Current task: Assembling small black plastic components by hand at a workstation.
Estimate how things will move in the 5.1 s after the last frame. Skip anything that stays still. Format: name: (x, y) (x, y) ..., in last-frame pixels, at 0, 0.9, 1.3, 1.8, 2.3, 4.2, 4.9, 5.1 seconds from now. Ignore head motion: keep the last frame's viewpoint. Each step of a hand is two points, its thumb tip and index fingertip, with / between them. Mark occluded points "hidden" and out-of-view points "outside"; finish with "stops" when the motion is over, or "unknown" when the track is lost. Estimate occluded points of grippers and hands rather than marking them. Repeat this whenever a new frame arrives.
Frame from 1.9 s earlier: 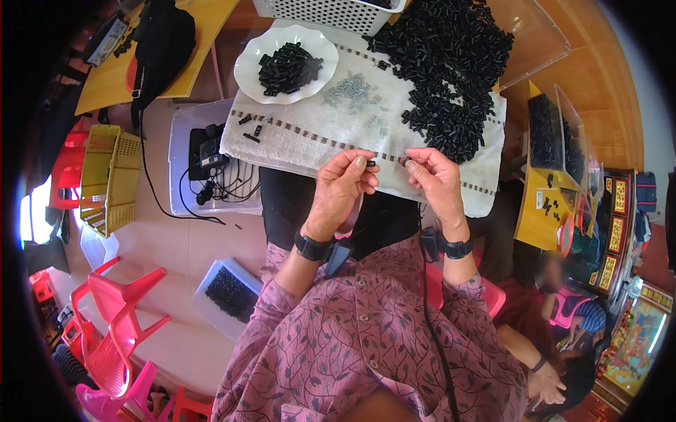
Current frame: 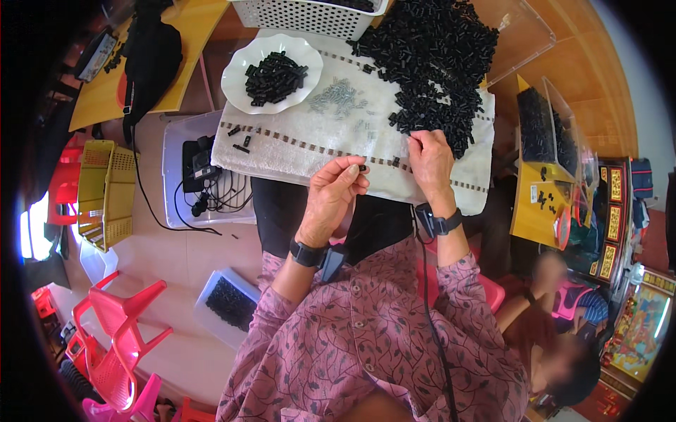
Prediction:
small black plastic component: hidden (391, 159) (383, 166) (377, 169) stops
right hand: (413, 138)/(415, 136) (397, 164)/(396, 152) (383, 172)/(384, 164) (379, 172)/(382, 166) (376, 173)/(381, 168) stops

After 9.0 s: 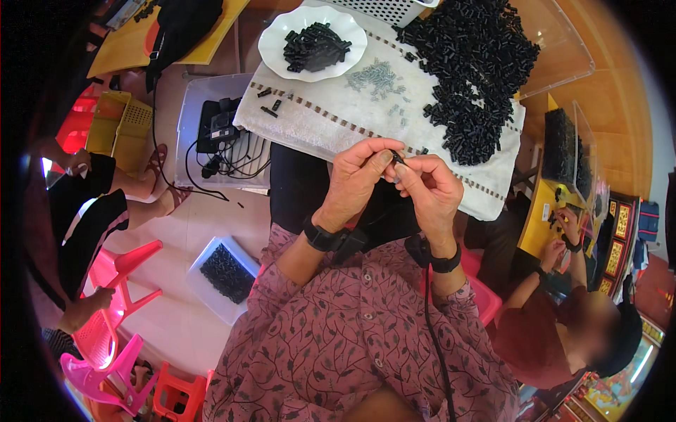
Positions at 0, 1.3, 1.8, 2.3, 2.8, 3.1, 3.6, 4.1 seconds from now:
left hand: (386, 155)/(399, 147) (387, 152)/(401, 141) (391, 154)/(403, 143) (394, 159)/(405, 149) (394, 158)/(406, 150) (385, 148)/(394, 140) (386, 148)/(395, 138) (388, 149)/(396, 132)
right hand: (403, 168)/(406, 164) (410, 167)/(414, 158) (409, 170)/(412, 163) (406, 171)/(411, 167) (405, 169)/(408, 165) (396, 165)/(402, 162) (395, 167)/(408, 148) (389, 171)/(397, 146)

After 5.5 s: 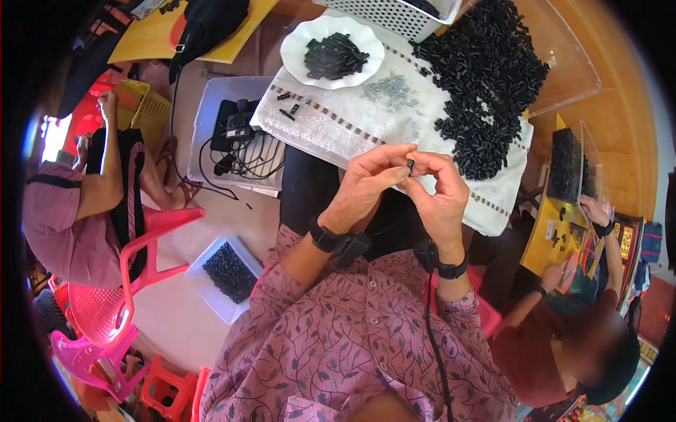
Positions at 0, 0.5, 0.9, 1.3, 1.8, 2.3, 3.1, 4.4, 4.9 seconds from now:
white scalloped plate: (333, 53) (333, 53) (333, 53) (333, 53) (335, 51) (337, 53) (339, 13) outside (330, 48)
small black plastic component: (410, 166) (405, 161) (353, 133) hidden hidden hidden hidden hidden hidden
batch of assembled black plastic components: (336, 57) (336, 57) (336, 57) (336, 57) (338, 56) (341, 58) (347, 11) hidden hidden
left hand: (403, 171)/(414, 149) (404, 168)/(411, 146) (346, 134)/(353, 124) (319, 97)/(320, 91) (295, 65)/(291, 65) (301, 58)/(302, 69) (288, 24)/(291, 34) outside/(286, 13) (303, 66)/(305, 77)
right hand: (403, 177)/(415, 157) (406, 177)/(409, 155) (414, 163)/(415, 146) (408, 168)/(408, 159) (405, 170)/(406, 165) (402, 171)/(404, 167) stops

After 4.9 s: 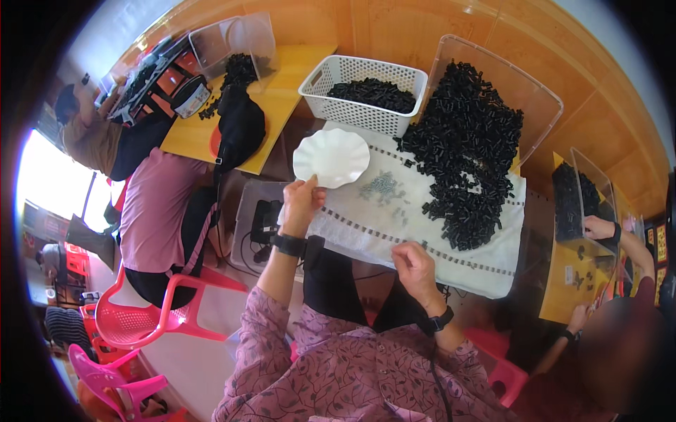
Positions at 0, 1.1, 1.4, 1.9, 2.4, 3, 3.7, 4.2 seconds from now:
left hand: (314, 175)/(317, 183) (328, 274)/(319, 264) (344, 283)/(332, 266) (360, 295)/(351, 278) (354, 288)/(343, 278) (350, 284)/(336, 277) (355, 284)/(335, 272) (356, 297)/(352, 287)
right hand: (397, 254)/(399, 252) (403, 248)/(403, 247) (404, 247)/(405, 246) (410, 244)/(410, 240) (410, 241)/(409, 237) (410, 247)/(409, 244) (393, 285)/(388, 279) (401, 276)/(397, 271)

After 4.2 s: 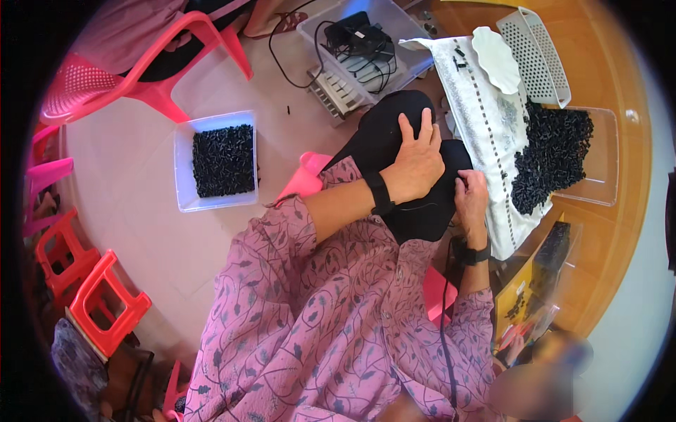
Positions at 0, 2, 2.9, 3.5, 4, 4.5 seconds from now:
left hand: (429, 166)/(428, 154) (429, 140)/(421, 137) (429, 141)/(419, 137) (438, 139)/(425, 133) (439, 130)/(428, 125) (436, 137)/(425, 135)
right hand: (459, 180)/(461, 173) (468, 216)/(476, 217) (471, 215)/(476, 215) stops

